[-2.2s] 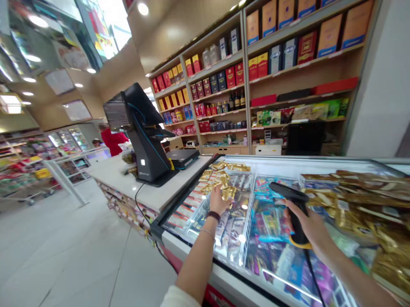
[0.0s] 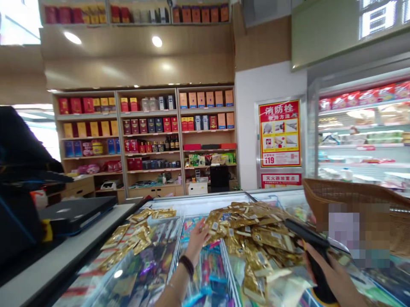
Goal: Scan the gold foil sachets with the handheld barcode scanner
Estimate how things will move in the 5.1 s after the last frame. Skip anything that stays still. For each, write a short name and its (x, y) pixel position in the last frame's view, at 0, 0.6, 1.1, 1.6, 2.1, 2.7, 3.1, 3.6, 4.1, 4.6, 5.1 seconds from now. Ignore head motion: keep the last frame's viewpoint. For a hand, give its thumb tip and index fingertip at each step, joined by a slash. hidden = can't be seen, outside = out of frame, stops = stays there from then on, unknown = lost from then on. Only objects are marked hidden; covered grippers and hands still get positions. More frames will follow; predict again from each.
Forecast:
black handheld barcode scanner: (315, 252) (275, 247) (236, 251) (200, 254) (189, 260) (190, 259) (194, 256) (270, 251) (326, 260) (257, 245) (235, 246)
gold foil sachet: hidden hidden (128, 248) (160, 254) (165, 253) (164, 255) (164, 255) (181, 242) (235, 224) hidden hidden
gold foil sachet: hidden hidden hidden hidden hidden hidden hidden hidden hidden (142, 236) (153, 251)
right hand: (299, 244)/(304, 257) (264, 245)/(269, 259) unknown

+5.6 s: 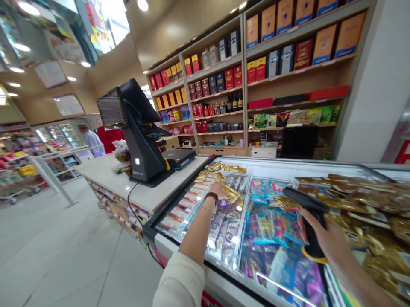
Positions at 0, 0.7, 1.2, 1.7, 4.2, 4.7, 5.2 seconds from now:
black handheld barcode scanner: (311, 213) (303, 212) (284, 213) (276, 218) (316, 206) (318, 211) (318, 214)
gold foil sachet: (230, 194) (237, 191) (243, 188) (246, 189) hidden hidden hidden
gold foil sachet: hidden hidden hidden hidden (202, 175) (239, 189) (242, 188)
right hand: (297, 207)/(301, 223) (290, 209)/(295, 224) (277, 220)/(285, 235) (272, 226)/(281, 237) (304, 205)/(311, 225) (305, 205)/(311, 223) (304, 210)/(310, 230)

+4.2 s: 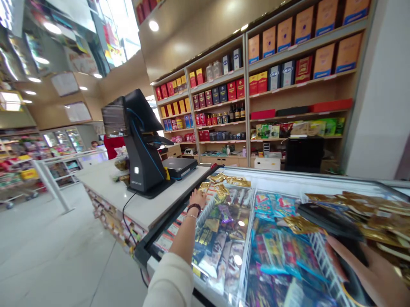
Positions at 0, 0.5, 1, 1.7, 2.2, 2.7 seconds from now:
black handheld barcode scanner: (340, 237) (342, 243) (342, 247) (308, 247) (305, 249) (356, 248)
gold foil sachet: (204, 188) (244, 206) (247, 205) (259, 210) (257, 208) (262, 216)
left hand: (206, 194)/(203, 190) (241, 217)/(242, 221) (245, 219)/(242, 213) (255, 212)/(252, 209) (254, 212)/(250, 209) (260, 213)/(258, 211)
right hand: (324, 234)/(334, 260) (326, 235)/(334, 257) (325, 240)/(333, 267) (303, 259)/(314, 275) (303, 260)/(310, 272) (345, 256)/(357, 280)

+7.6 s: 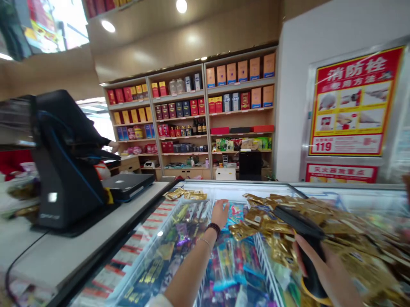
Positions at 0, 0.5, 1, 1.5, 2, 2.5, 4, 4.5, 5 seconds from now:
black handheld barcode scanner: (307, 239) (284, 238) (265, 237) (269, 250) (256, 254) (252, 261) hidden hidden (272, 242)
gold foil sachet: (196, 195) (196, 196) (206, 218) (214, 236) (215, 225) (215, 226) hidden hidden hidden
gold foil sachet: hidden hidden (193, 195) (193, 195) (193, 195) (193, 195) (193, 195) (195, 194) (209, 217)
gold foil sachet: hidden hidden hidden hidden hidden hidden (175, 194) (175, 194) (183, 210)
left hand: (227, 204)/(229, 202) (196, 198)/(195, 194) (200, 215)/(200, 218) (208, 243)/(205, 231) (212, 229)/(207, 224) (209, 229)/(208, 222) (208, 203)/(209, 196) (196, 196)/(193, 192) (204, 219)/(205, 214)

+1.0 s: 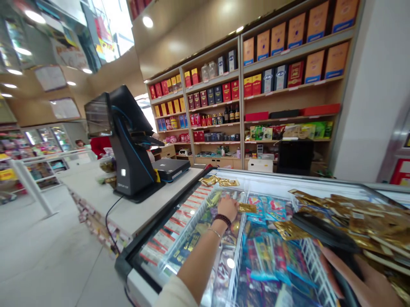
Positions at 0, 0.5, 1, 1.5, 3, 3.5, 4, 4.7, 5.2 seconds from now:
black handheld barcode scanner: (333, 246) (346, 265) (322, 264) (313, 269) hidden hidden (345, 255) (342, 257) (326, 258)
gold foil sachet: (245, 208) (256, 228) (260, 217) (259, 219) hidden hidden hidden hidden hidden
gold foil sachet: (229, 182) (229, 182) (229, 182) (229, 182) (229, 182) (230, 182) (247, 207) (258, 220) (267, 223)
gold foil sachet: hidden hidden hidden hidden (211, 180) (211, 180) (220, 196) (223, 201) (223, 201)
left hand: (237, 204)/(237, 207) (247, 233)/(243, 220) (255, 221)/(247, 214) (250, 219)/(248, 212) (246, 193)/(246, 186) (231, 184)/(227, 180) (241, 209)/(241, 203) (251, 222)/(247, 217) (262, 226)/(257, 222)
right hand: (322, 246)/(326, 268) (324, 264)/(336, 288) (316, 279)/(333, 304) (307, 283)/(320, 297) unknown

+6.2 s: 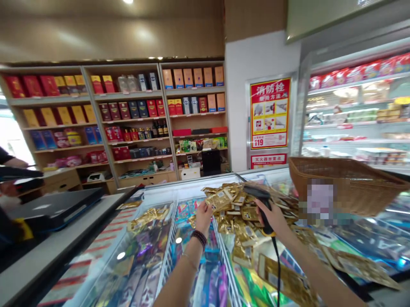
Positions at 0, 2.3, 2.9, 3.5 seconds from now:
black handheld barcode scanner: (261, 200) (179, 237) (179, 235) (246, 207)
gold foil sachet: (143, 222) hidden (158, 222) (205, 209)
right hand: (252, 199)/(258, 209) (174, 249)/(184, 255) (175, 246)/(185, 255) (239, 204)/(246, 217)

